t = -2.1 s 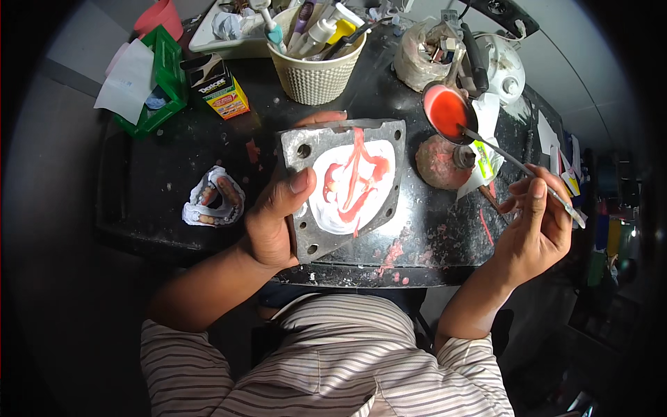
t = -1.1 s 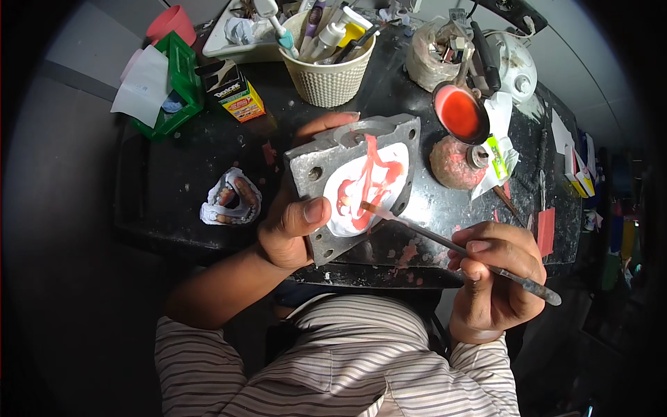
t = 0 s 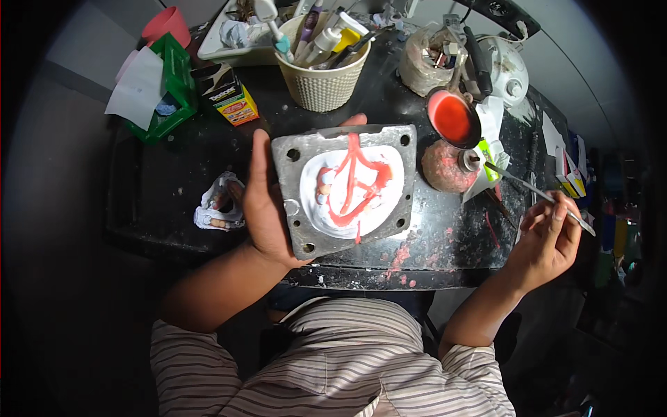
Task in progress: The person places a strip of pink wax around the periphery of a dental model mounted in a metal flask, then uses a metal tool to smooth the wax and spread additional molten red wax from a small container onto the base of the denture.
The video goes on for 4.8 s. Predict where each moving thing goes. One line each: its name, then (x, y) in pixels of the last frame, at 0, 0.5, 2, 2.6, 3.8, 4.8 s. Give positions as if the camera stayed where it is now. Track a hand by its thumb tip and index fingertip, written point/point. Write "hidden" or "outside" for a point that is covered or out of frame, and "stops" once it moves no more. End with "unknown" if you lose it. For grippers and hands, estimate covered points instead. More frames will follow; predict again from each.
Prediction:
metal flask with dental model: (347, 190) (334, 187) stops
long metal wax spatula: (541, 194) (538, 189) (436, 251) (446, 263) (449, 247) (436, 254)
left hand: (256, 128)/(357, 123) (260, 140)/(334, 131) (287, 185)/(337, 149) (281, 179)/(332, 145) (275, 179)/(332, 146) (275, 180)/(331, 144)
right hand: (563, 206)/(559, 193) (558, 203)/(556, 189) (438, 266)/(446, 253) (448, 273)/(454, 261) (463, 265)/(474, 248) (437, 265)/(448, 256)

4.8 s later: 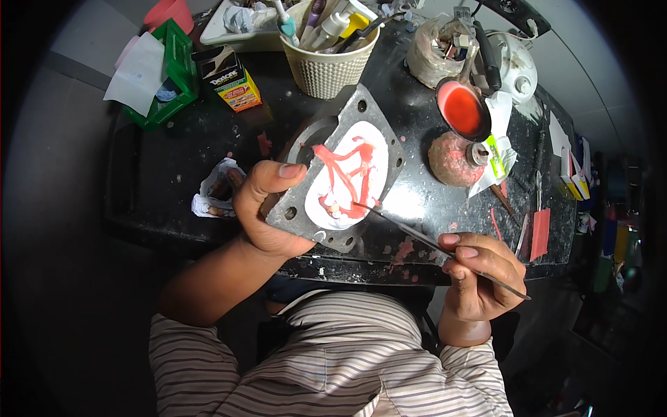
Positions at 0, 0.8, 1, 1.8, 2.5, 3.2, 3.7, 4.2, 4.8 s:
metal flask with dental model: (340, 171) (340, 171) (341, 172) (346, 190) stops
long metal wax spatula: (442, 249) (522, 222) (545, 183) (460, 219) (457, 228) (459, 228) (460, 230) (460, 235) (470, 236)
left hand: (277, 166)/(337, 131) (276, 160)/(337, 132) (271, 160)/(338, 133) (276, 155)/(357, 141) (288, 159)/(360, 147) (279, 161)/(361, 146) (278, 161)/(362, 147) (279, 161)/(360, 146) (297, 159)/(359, 154)
right hand: (443, 261)/(454, 252) (542, 240)/(549, 222) (564, 204)/(564, 188) (487, 222)/(489, 203) (480, 233)/(480, 220) (481, 233)/(478, 221) (478, 234)/(477, 222) (479, 238)/(473, 231) (481, 238)/(476, 228)

